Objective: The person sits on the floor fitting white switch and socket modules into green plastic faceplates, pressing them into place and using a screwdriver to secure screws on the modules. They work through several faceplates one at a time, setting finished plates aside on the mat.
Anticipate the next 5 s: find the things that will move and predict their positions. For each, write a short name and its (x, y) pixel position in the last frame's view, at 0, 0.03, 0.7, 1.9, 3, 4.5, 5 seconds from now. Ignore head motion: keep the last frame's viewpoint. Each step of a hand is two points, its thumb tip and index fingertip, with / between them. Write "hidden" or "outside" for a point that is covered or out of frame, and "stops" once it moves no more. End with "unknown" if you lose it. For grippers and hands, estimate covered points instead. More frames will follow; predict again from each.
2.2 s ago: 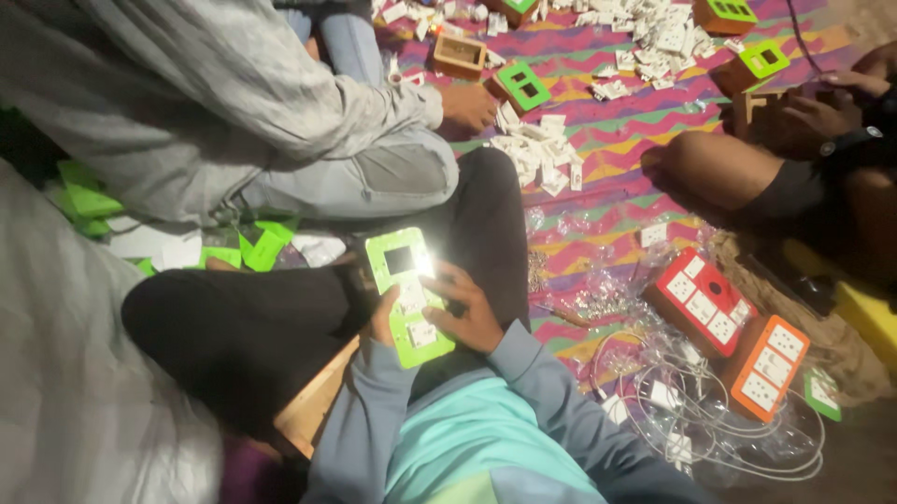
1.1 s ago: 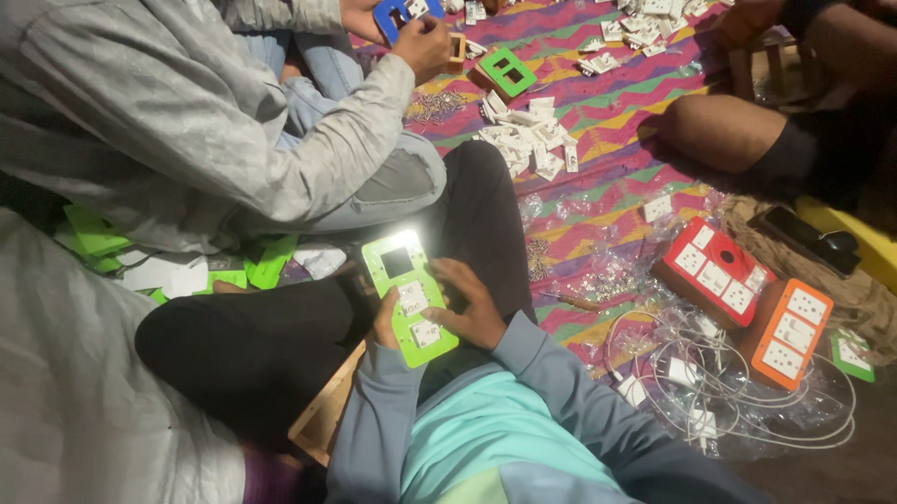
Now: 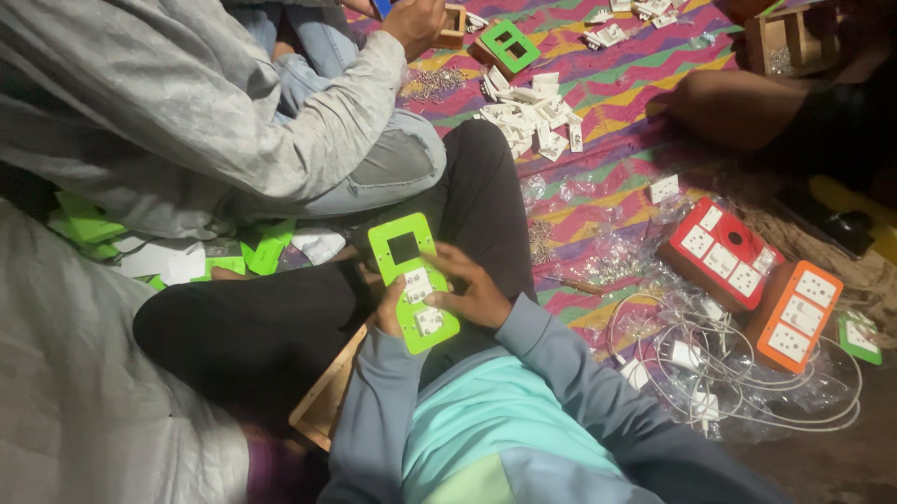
green faceplate with white modules: (413, 283) (414, 283) (415, 275) (452, 276) (456, 272) (429, 262) (427, 266)
left hand: (394, 281)/(425, 262) (395, 281)/(424, 264) (441, 293)/(424, 277) (458, 303)/(444, 270) (468, 294)/(452, 264) (420, 275)/(427, 257) (415, 272)/(428, 262)
right hand: (432, 299)/(429, 257) (431, 301)/(424, 263) (547, 454)/(508, 423) (549, 248)/(549, 245) (473, 286)/(472, 287) (585, 243)/(584, 242) (433, 262)/(430, 258)

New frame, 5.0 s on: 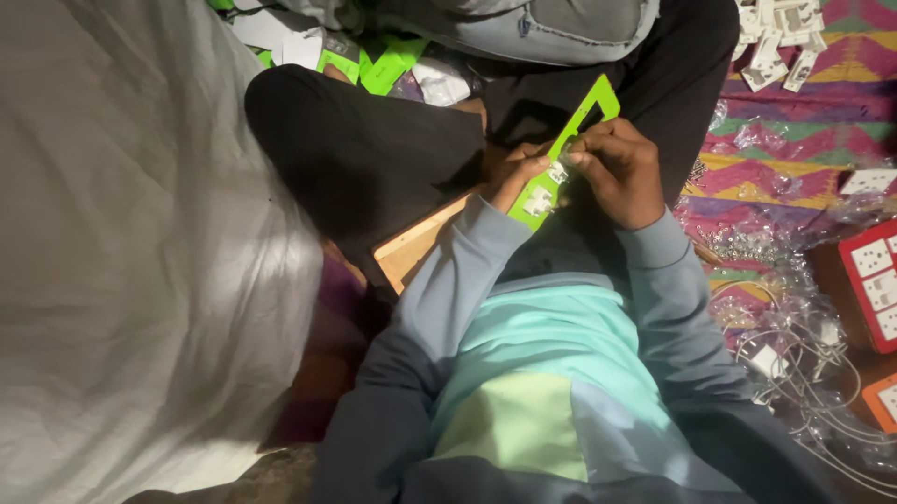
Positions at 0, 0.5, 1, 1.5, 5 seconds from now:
green faceplate with white modules: (561, 157) (560, 159) (568, 159) (575, 159) (592, 195)
left hand: (542, 159)/(557, 153) (543, 164)/(555, 159) (556, 174)/(562, 166) (561, 177)/(564, 169) (573, 233)/(604, 169)
right hand: (575, 156)/(575, 150) (574, 151)/(577, 150) (585, 148)/(587, 144) (590, 152)/(586, 142) (760, 91)/(809, 55)

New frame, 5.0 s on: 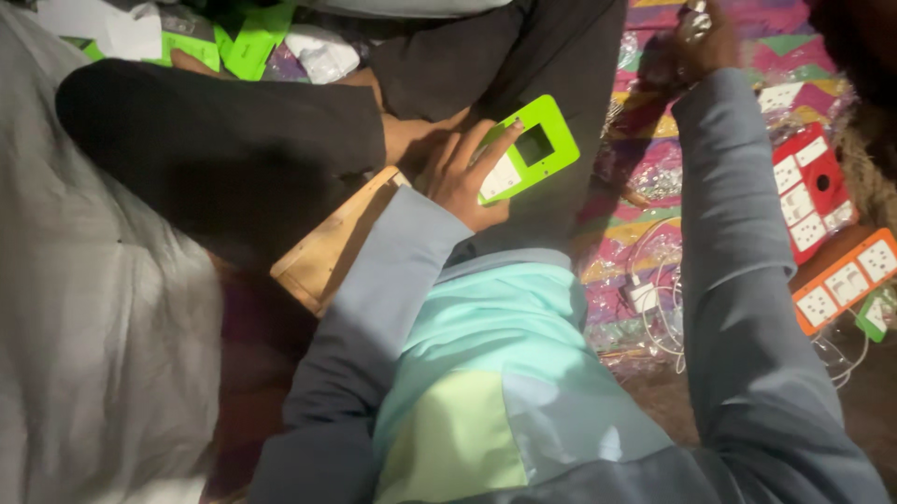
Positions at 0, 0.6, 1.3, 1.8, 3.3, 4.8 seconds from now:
green faceplate with white modules: (510, 158) (511, 150) (512, 149) (513, 149) (497, 142) (512, 160)
white socket module: (697, 22) (655, 58) (532, 142) (532, 140) (515, 131) (533, 155)
left hand: (499, 201)/(517, 129) (502, 192)/(502, 107) (520, 197)/(525, 117) (511, 195)/(522, 121) (511, 162)/(497, 100) (523, 183)/(512, 132)
right hand: (666, 15)/outside (640, 54)/(656, 27) (524, 192)/(555, 120) (528, 173)/(554, 121) (604, 170)/(611, 161) (605, 116)/(606, 117)

